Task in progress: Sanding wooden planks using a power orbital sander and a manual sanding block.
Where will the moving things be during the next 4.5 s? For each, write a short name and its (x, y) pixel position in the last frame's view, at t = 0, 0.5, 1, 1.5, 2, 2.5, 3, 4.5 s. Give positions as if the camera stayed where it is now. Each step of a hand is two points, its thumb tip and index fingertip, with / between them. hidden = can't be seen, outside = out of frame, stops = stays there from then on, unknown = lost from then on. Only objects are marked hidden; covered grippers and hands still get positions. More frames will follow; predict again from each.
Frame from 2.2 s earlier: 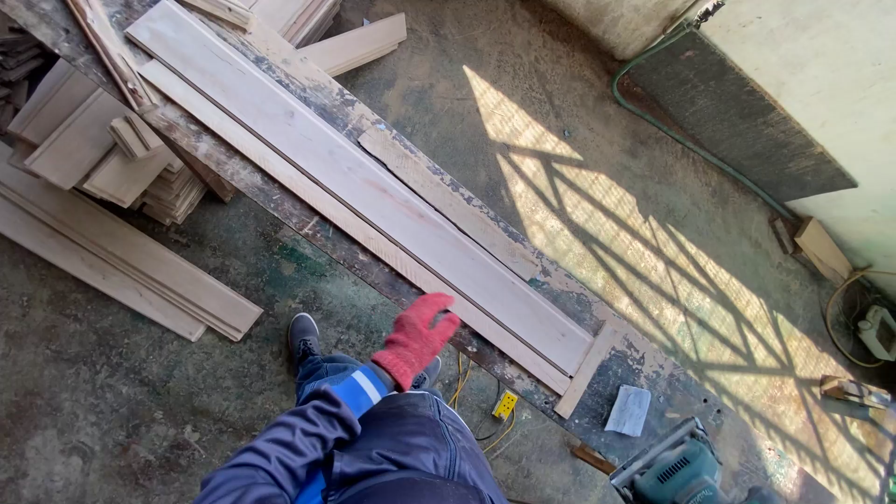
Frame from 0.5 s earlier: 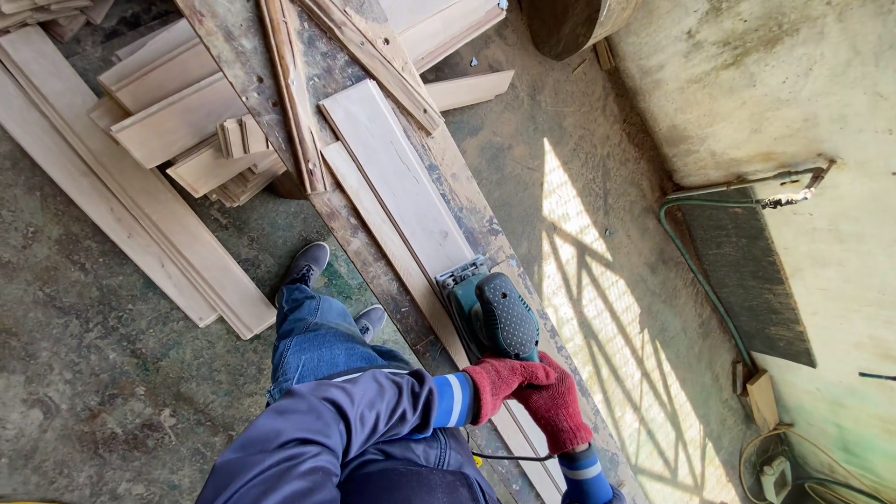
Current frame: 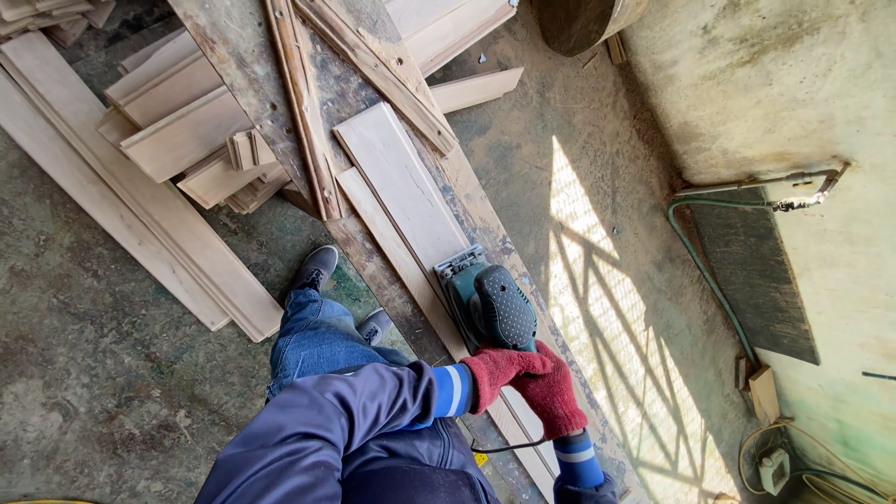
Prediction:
teal and black power orbital sander: (489, 305) (465, 265) (428, 196) (387, 116) (404, 150) (442, 222) (498, 311) (441, 232)
left hand: (544, 363)/(542, 365) (523, 309)/(510, 310) (486, 240)/(477, 234) (447, 156)/(443, 164) (466, 198)/(457, 196) (501, 273)/(483, 265) (550, 369)/(544, 372) (502, 284)/(492, 276)
right hand: (502, 376)/(515, 348) (476, 324)/(491, 301) (432, 235)/(451, 230) (394, 158)/(410, 159) (412, 190)/(429, 190) (452, 266)/(466, 262) (509, 383)/(519, 359) (445, 283)/(463, 274)

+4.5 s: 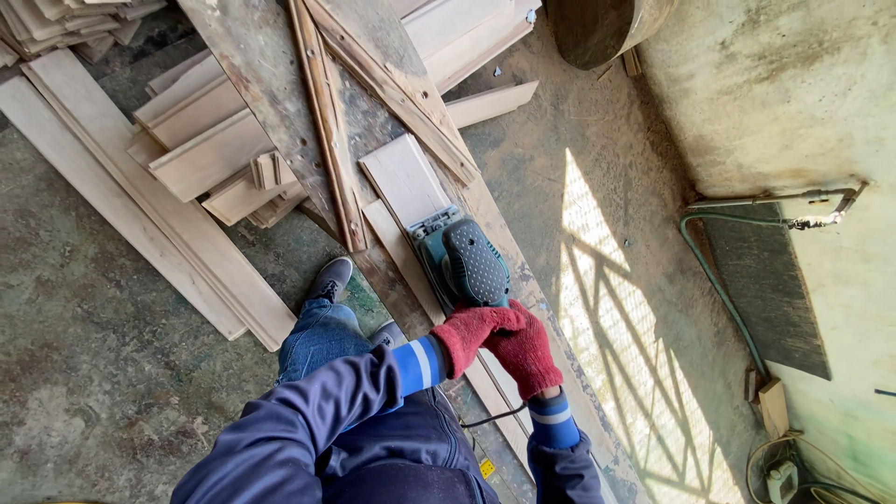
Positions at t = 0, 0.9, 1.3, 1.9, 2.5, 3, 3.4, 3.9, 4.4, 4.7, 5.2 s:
teal and black power orbital sander: (463, 262) (401, 130) (416, 140) (412, 163) (460, 241) (469, 255) (469, 252) (457, 257) (444, 205) (420, 160) (423, 151)
left hand: (526, 320)/(513, 307) (463, 192)/(464, 190) (481, 195)/(466, 201) (484, 237)/(471, 220) (517, 297)/(500, 286) (526, 306)/(518, 315) (505, 301)/(490, 303) (510, 304)/(501, 314) (495, 251)/(486, 260) (470, 206)/(466, 216) (473, 199)/(465, 206)
right hand: (473, 324)/(489, 313) (425, 191)/(434, 191) (436, 203)/(444, 201) (443, 222)/(447, 221) (484, 294)/(492, 293) (477, 325)/(495, 314) (471, 314)/(489, 297) (470, 314)/(485, 299) (450, 260)/(467, 250) (430, 220)/(444, 205) (434, 214)/(446, 196)

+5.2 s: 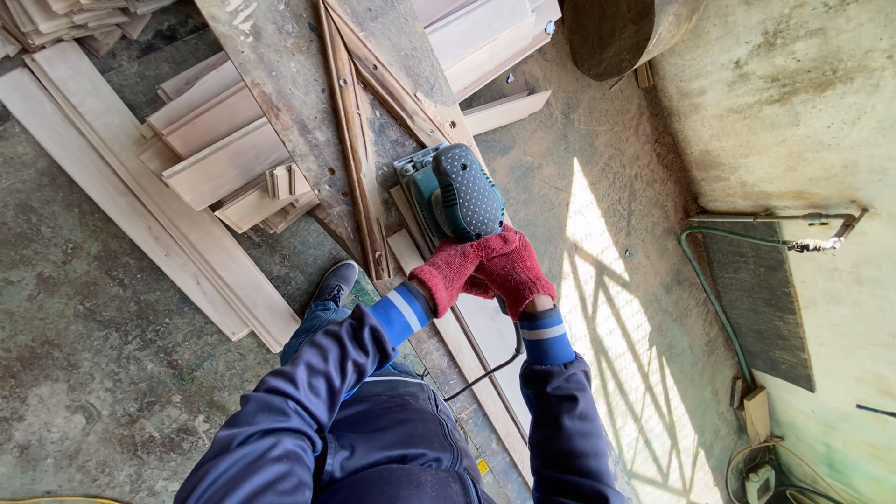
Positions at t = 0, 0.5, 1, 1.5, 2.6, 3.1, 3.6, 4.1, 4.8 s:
teal and black power orbital sander: (455, 195) (441, 213) (485, 288) (544, 382) (500, 309) (443, 206) (450, 201) (503, 314) (577, 470)
left hand: (505, 248)/(492, 246) (504, 257)/(481, 256) (544, 333)/(518, 330) (597, 439)/(570, 427) (557, 358)/(538, 354) (496, 246)/(485, 255) (504, 247)/(491, 252) (560, 366)/(539, 361) outside
right hand: (465, 260)/(476, 239) (464, 266)/(468, 254) (507, 328)/(503, 322) (557, 446)/(560, 419) (513, 360)/(516, 346) (461, 272)/(471, 245) (464, 262)/(474, 241) (505, 366)/(519, 337) outside/(586, 499)

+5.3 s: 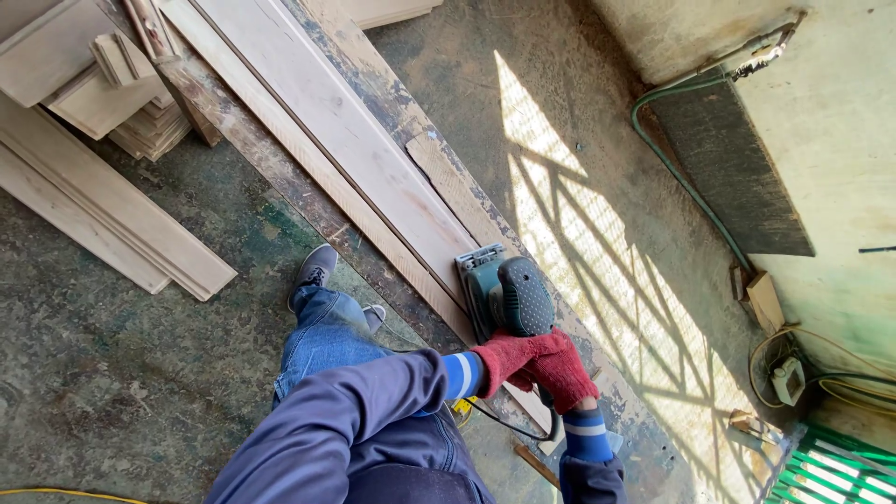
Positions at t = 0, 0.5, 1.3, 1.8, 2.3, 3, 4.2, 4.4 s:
teal and black power orbital sander: (508, 295) (434, 207) (356, 129) (467, 243) (509, 280) (389, 130) (443, 219) (496, 279)
left hand: (562, 341)/(545, 353) (496, 236)/(486, 256) (418, 155)/(414, 179) (522, 277)/(515, 295) (556, 327)/(546, 344) (448, 158)/(445, 184) (499, 252)/(489, 265) (553, 314)/(541, 320)
right hand: (507, 345)/(521, 336) (452, 251)/(462, 241) (397, 163)/(393, 164) (478, 291)/(484, 282) (521, 339)/(519, 328) (407, 177)/(416, 174) (469, 255)/(468, 251) (523, 318)/(517, 307)

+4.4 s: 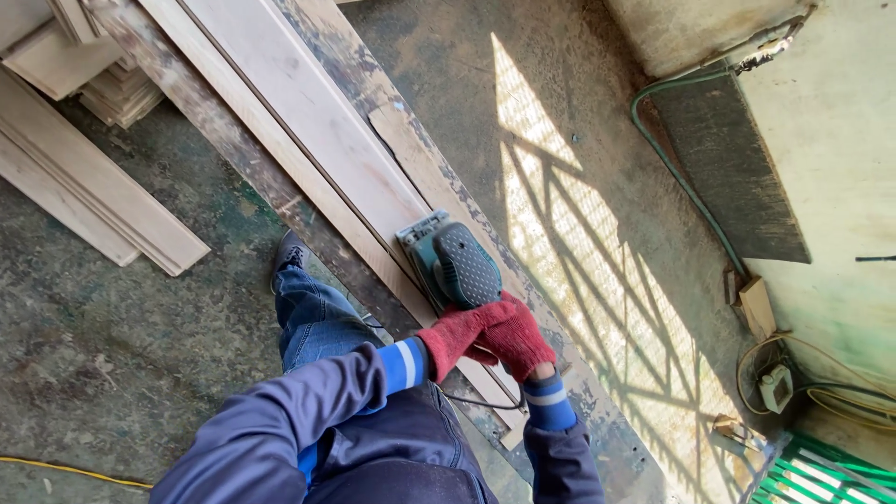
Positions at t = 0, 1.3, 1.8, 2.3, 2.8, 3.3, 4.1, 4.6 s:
teal and black power orbital sander: (454, 265) (429, 212) (353, 162) (437, 255) (518, 358) (539, 351) (414, 234) (433, 256)
left hand: (509, 305)/(500, 312) (483, 253)/(478, 264) (420, 192)/(414, 210) (496, 298)/(493, 311) (569, 417)/(563, 433) (586, 412)/(573, 418) (463, 279)/(458, 282) (481, 302)/(476, 306)
right hand: (480, 308)/(476, 296) (445, 255)/(450, 246) (386, 208)/(395, 191) (461, 305)/(463, 287) (526, 425)/(532, 401) (539, 411)/(550, 408) (433, 276)/(438, 261) (453, 300)/(457, 293)

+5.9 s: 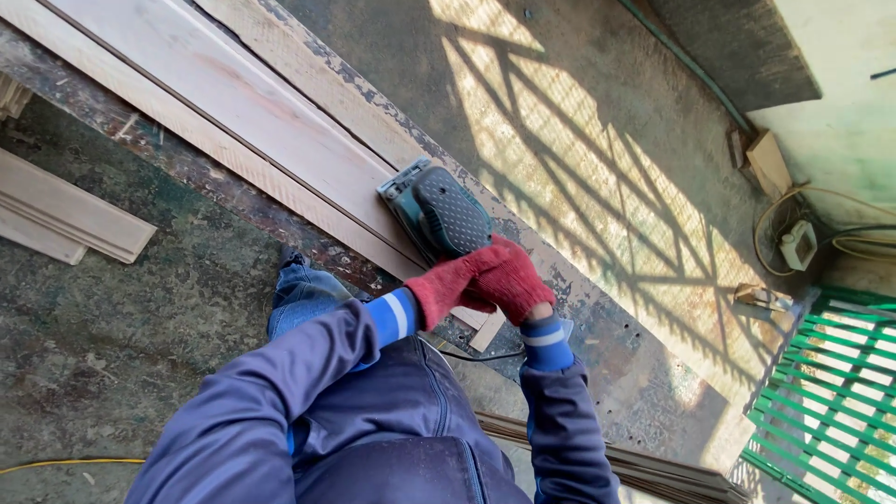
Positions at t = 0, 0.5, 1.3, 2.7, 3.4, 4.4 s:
teal and black power orbital sander: (440, 214) (468, 246) (464, 242) (499, 271) (465, 259) (344, 158)
left hand: (506, 253)/(503, 262) (532, 285)/(532, 298) (523, 314)/(530, 295) (551, 323)/(547, 330) (524, 326)/(521, 320) (409, 205)/(415, 215)
right hand: (471, 267)/(478, 268) (492, 302)/(497, 294) (490, 300)/(497, 300) (501, 321)/(510, 318) (469, 310)/(482, 299) (363, 204)/(379, 195)

